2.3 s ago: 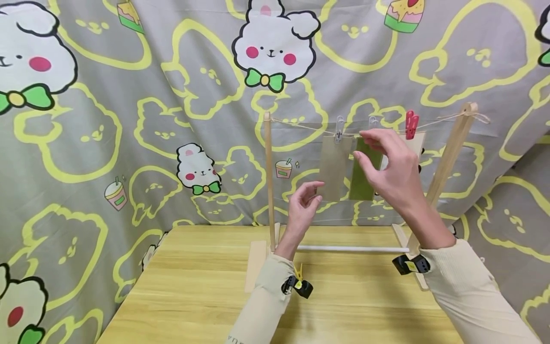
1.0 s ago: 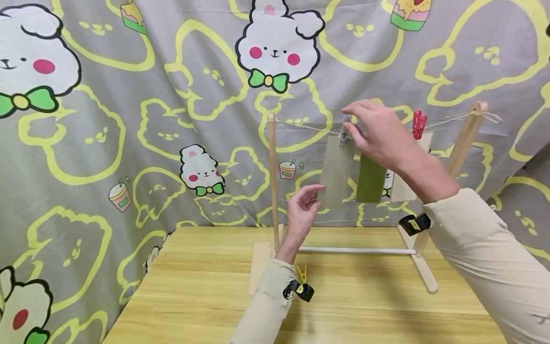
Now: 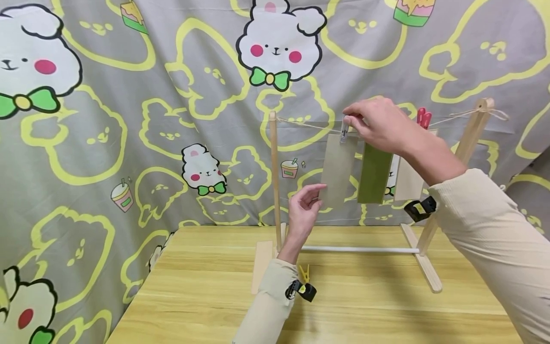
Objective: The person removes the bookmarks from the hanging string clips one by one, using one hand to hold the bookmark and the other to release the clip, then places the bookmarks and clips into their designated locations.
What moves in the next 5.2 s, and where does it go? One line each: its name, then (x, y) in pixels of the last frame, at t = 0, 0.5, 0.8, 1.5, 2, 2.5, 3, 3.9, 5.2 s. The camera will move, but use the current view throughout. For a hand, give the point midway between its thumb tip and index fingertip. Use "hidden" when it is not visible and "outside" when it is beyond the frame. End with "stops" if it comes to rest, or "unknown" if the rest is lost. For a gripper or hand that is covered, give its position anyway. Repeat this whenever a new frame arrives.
gray-green bookmark: (338, 168) (338, 168) (337, 168) (334, 171) (331, 176) (328, 181) (324, 188) (319, 197) (306, 205)
gray clothespin: (345, 130) (344, 130) (345, 125) (348, 113) (352, 112) (358, 116) (364, 126) (368, 144) (370, 172)
left hand: (325, 196) (325, 196) (323, 195) (321, 198) (319, 203) (317, 208) (313, 213) (309, 222) (297, 231)
right hand: (346, 118) (346, 117) (347, 110) (353, 98) (359, 99) (367, 103) (373, 114) (375, 137) (379, 167)

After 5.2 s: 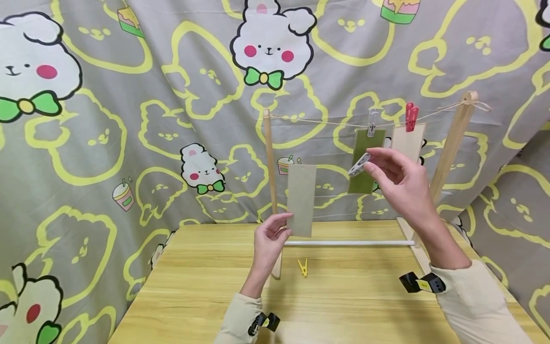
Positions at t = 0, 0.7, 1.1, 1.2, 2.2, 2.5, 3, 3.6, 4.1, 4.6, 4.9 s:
gray-green bookmark: (301, 200) (293, 206) (289, 209) (287, 210) (278, 213) (271, 212) (263, 210) (252, 209) (247, 210) (247, 220) (241, 223)
gray clothespin: (359, 165) (359, 180) (358, 189) (357, 192) (353, 212) (352, 215) (352, 219) (351, 222) (348, 225) (347, 226) (345, 230)
left hand: (292, 225) (284, 232) (281, 234) (279, 234) (270, 238) (264, 237) (255, 235) (246, 233) (240, 234) (240, 243) (235, 246)
right hand: (368, 161) (369, 178) (369, 185) (367, 189) (363, 211) (362, 214) (361, 217) (359, 220) (356, 222) (353, 222) (350, 224)

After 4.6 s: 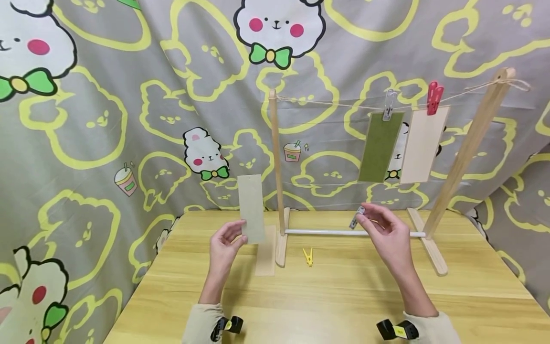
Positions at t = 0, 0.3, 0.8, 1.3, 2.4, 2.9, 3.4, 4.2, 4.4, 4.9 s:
gray-green bookmark: (251, 209) (244, 213) (244, 219) (246, 228) (242, 237) (245, 243) (246, 247) stops
gray clothespin: (357, 218) (354, 222) (350, 224) (349, 227) (337, 241) (334, 249) (330, 255) (328, 259) stops
left hand: (244, 233) (239, 235) (234, 242) (234, 249) (230, 258) (233, 263) (234, 265) (236, 266) (235, 265) (234, 260)
right hand: (363, 214) (360, 216) (355, 218) (351, 220) (337, 232) (334, 239) (329, 245) (327, 251) stops

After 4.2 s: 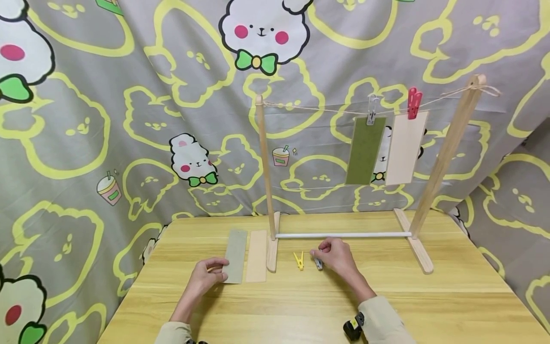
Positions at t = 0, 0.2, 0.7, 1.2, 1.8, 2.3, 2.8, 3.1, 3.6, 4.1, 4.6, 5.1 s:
left hand: (226, 273) (226, 271) (224, 267) (225, 265) (228, 257) (230, 249) (237, 242) (240, 237) (256, 233) (270, 229) (282, 222) (293, 215)
right hand: (317, 254) (316, 254) (314, 254) (316, 252) (322, 245) (325, 242) (331, 237) (334, 234) (342, 227) (351, 222) (361, 217) (369, 213)

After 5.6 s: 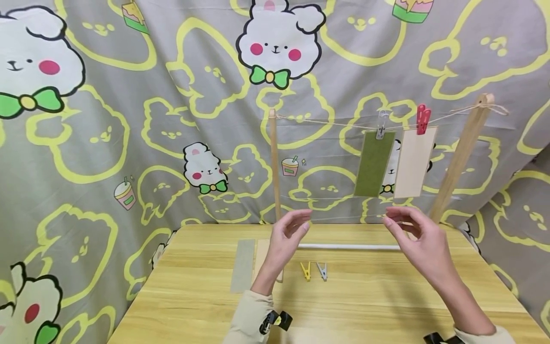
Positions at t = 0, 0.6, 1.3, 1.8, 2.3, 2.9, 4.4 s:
left hand: (311, 219) (325, 209) (331, 199) (336, 191) (342, 187) (346, 187) (358, 189)
right hand: (388, 218) (398, 213) (406, 203) (408, 191) (409, 179) (407, 163) (397, 119)

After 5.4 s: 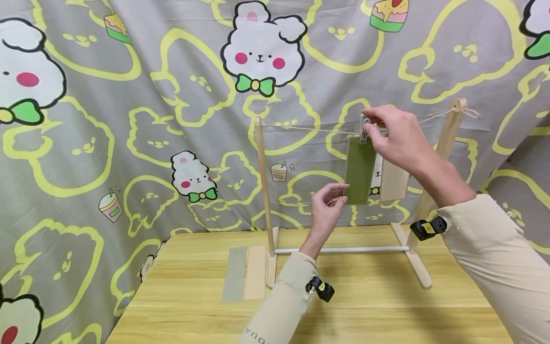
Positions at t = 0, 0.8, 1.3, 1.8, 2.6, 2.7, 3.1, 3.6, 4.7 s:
dark green bookmark: (360, 170) (361, 172) (361, 173) (359, 175) (354, 178) (354, 179) (351, 183) (346, 189) (336, 197)
clear plastic clothespin: (364, 130) (365, 130) (365, 128) (368, 117) (374, 121) (377, 122) (384, 130) (387, 141) (390, 168)
left hand: (349, 193) (350, 194) (350, 196) (348, 197) (343, 201) (343, 202) (340, 206) (335, 211) (325, 221)
right hand: (366, 117) (368, 116) (367, 115) (372, 103) (380, 108) (383, 109) (394, 118) (397, 132) (403, 164)

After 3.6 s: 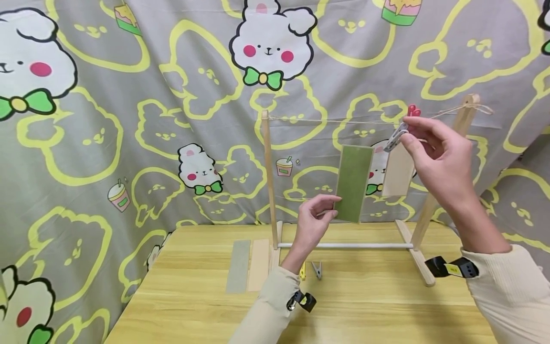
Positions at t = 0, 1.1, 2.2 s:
dark green bookmark: (352, 184) (343, 193) (320, 204)
clear plastic clothespin: (396, 138) (399, 164) (386, 188)
left hand: (341, 207) (330, 216) (309, 227)
right hand: (407, 128) (412, 160) (399, 187)

